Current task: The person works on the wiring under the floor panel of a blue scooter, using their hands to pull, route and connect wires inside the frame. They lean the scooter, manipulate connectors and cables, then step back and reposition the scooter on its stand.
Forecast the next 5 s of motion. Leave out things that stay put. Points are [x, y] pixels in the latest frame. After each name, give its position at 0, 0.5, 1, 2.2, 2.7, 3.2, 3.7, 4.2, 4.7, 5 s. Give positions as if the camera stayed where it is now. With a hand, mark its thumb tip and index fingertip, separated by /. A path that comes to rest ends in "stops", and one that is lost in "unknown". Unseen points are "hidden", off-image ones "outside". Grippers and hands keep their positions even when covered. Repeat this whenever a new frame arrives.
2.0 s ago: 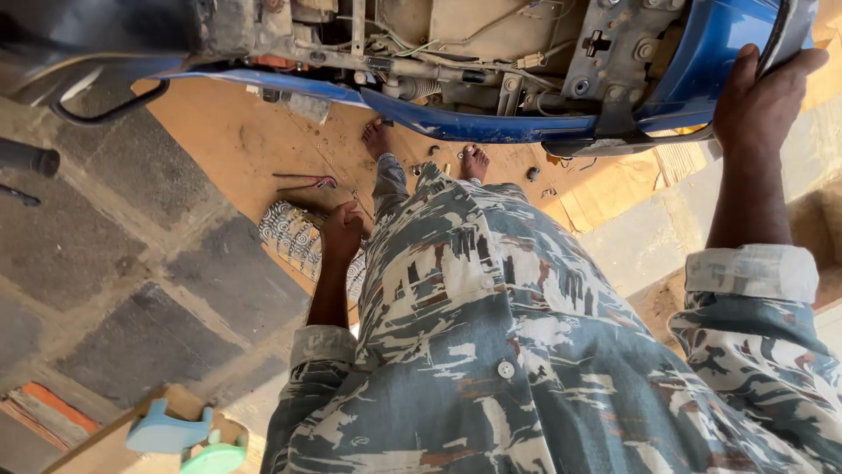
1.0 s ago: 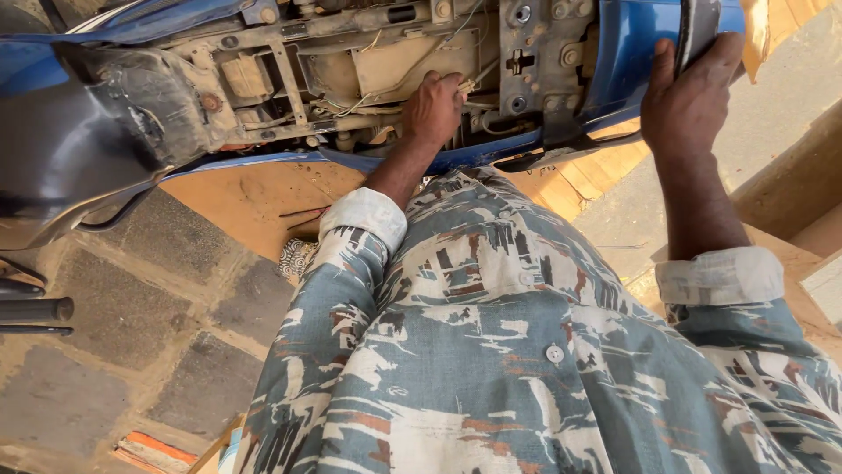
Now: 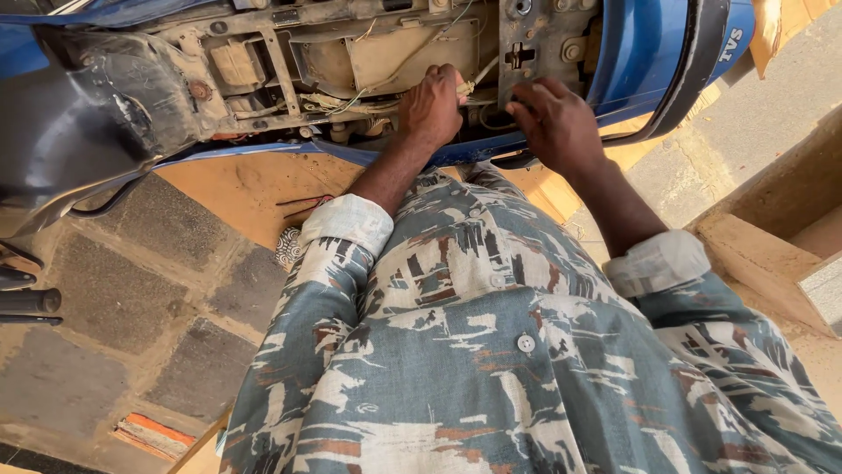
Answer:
cream plastic wire connector socket: [462, 90] [450, 96] [448, 99] [449, 102] [453, 96] [454, 95] [448, 110] [437, 113] stops
cream plastic wire connector plug with grey cable: [470, 86] [459, 94] [458, 96] [461, 98] [461, 92] [469, 88] [477, 87] [472, 92] [483, 90] [487, 89]
left hand: [461, 101]/[453, 81] [450, 107]/[446, 92] [452, 103]/[448, 101] [453, 106]/[449, 100] [464, 95]/[460, 84] [460, 97]/[463, 91] [462, 122]/[457, 102] [449, 120]/[443, 105] stops
right hand: [510, 104]/[517, 86] [477, 99]/[460, 84] [473, 98]/[464, 94] [471, 97]/[469, 94] [469, 91]/[471, 92] [481, 101]/[482, 88] [491, 96]/[482, 83] [479, 99]/[473, 84] [494, 98]/[479, 84] [498, 97]/[483, 82]

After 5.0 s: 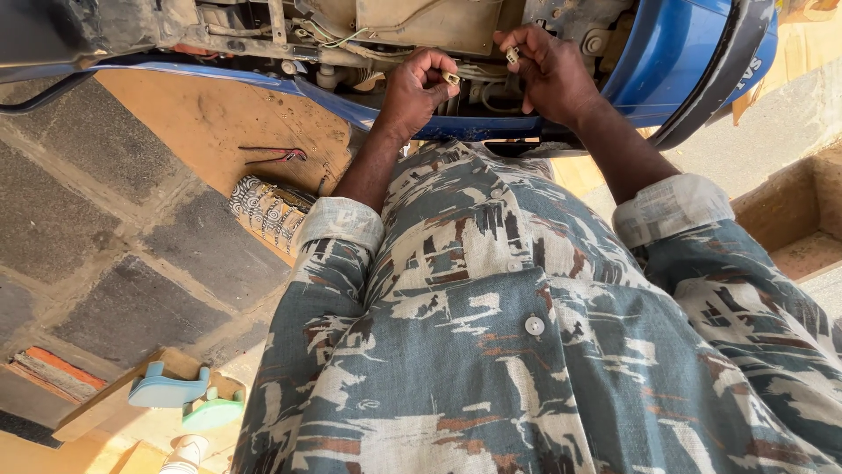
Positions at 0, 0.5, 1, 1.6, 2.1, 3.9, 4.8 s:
cream plastic wire connector socket: [451, 79] [452, 73] [366, 58] stops
cream plastic wire connector plug with grey cable: [512, 55] [486, 69] [442, 77] [403, 62] [394, 76] stops
left hand: [458, 90]/[453, 72] [461, 84]/[456, 64] [390, 114]/[366, 91] [398, 273]/[397, 269] [389, 273]/[385, 268] unknown
right hand: [518, 67]/[506, 47] [495, 74]/[492, 54] [476, 67]/[473, 52] [446, 43]/[438, 25] [407, 30]/outside [338, 177]/[340, 166] [361, 218]/[339, 212]

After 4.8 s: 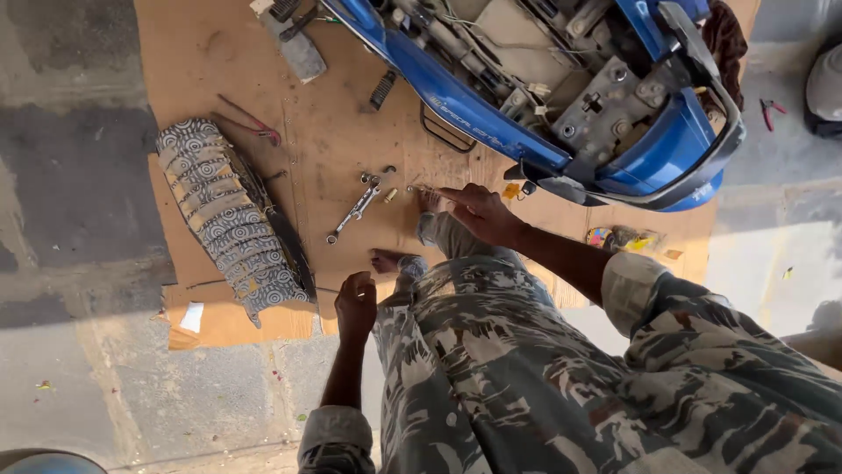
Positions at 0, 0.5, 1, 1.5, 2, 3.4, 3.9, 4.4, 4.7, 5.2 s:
cream plastic wire connector socket: [539, 91] [539, 91] [539, 91] [547, 112] [555, 134] [561, 137] stops
short thin dark wire piece: [426, 188] [633, 152] [638, 157] hidden hidden hidden hidden hidden hidden hidden
left hand: [369, 281]/[368, 273] [507, 154]/[506, 139] [553, 128]/[562, 104] [539, 135]/[552, 122] [547, 143]/[559, 134] [551, 142]/[561, 128] [553, 142]/[561, 129] stops
right hand: [458, 208]/[442, 193] [639, 178]/[639, 155] [641, 173]/[637, 155] [644, 178]/[643, 158] [621, 162]/[619, 159] [564, 147]/[575, 151] [576, 145]/[583, 150] [580, 142]/[588, 149] [581, 143]/[589, 150] [573, 140]/[583, 145]

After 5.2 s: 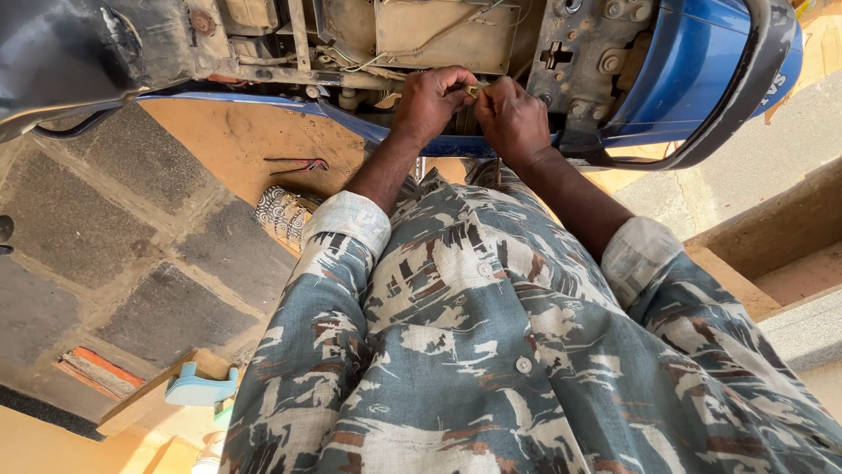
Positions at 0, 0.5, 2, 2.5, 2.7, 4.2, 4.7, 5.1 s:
cream plastic wire connector plug with grey cable: hidden hidden [507, 72] [514, 69] [512, 77] [510, 87] stops
short thin dark wire piece: hidden hidden [532, 164] [542, 174] [536, 172] [513, 165] [520, 174] [530, 179]
left hand: [470, 94]/[473, 79] [470, 90]/[471, 76] [508, 76]/[512, 65] [512, 72]/[521, 58] [509, 80]/[519, 63] [493, 89]/[508, 81] stops
right hand: [480, 96]/[493, 94] [481, 96]/[495, 92] [541, 108]/[546, 110] [545, 89]/[556, 100] [543, 79]/[555, 93] [524, 91]/[538, 96] [523, 96]/[537, 102] [525, 99]/[537, 104]

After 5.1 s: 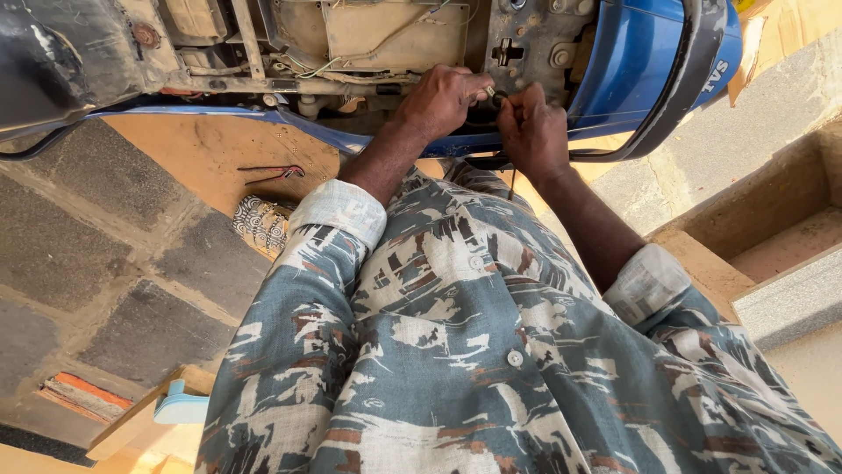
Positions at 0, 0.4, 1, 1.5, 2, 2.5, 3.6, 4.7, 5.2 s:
cream plastic wire connector plug with grey cable: [488, 91] [485, 91] [448, 67] [454, 71] [453, 72] [460, 69] [458, 68] [463, 74] [458, 75]
short thin dark wire piece: [513, 176] [518, 174] [542, 156] [546, 146] [549, 149] hidden hidden hidden hidden
left hand: [477, 90]/[493, 81] [480, 95]/[491, 79] [449, 69]/[454, 50] [450, 73]/[457, 61] [452, 73]/[457, 63] [454, 72]/[455, 54] [452, 82]/[444, 60] [452, 86]/[453, 61] [451, 85]/[443, 70]
right hand: [505, 97]/[517, 101] [509, 95]/[522, 102] [560, 76]/[563, 87] [575, 72]/[573, 78] [553, 76]/[552, 84] [472, 74]/[467, 56] [471, 63]/[468, 54] [472, 77]/[470, 67] [462, 87]/[468, 67]

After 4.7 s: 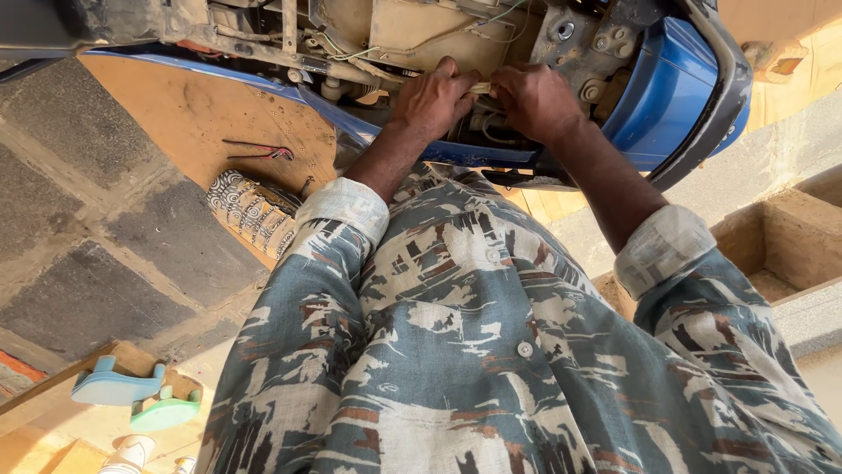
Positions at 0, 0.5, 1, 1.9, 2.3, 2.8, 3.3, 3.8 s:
left hand: [473, 98]/[477, 74] [471, 97]/[466, 82] [470, 95]/[462, 79] [468, 98]/[459, 88] [465, 99]/[459, 89] [460, 99]/[457, 93] [458, 96]/[458, 89] [452, 96]/[457, 89]
right hand: [495, 93]/[495, 83] [485, 100]/[493, 83] [485, 100]/[494, 81] [486, 105]/[489, 87] [484, 106]/[488, 88] [476, 104]/[485, 88] [473, 103]/[481, 87] [470, 102]/[476, 88]

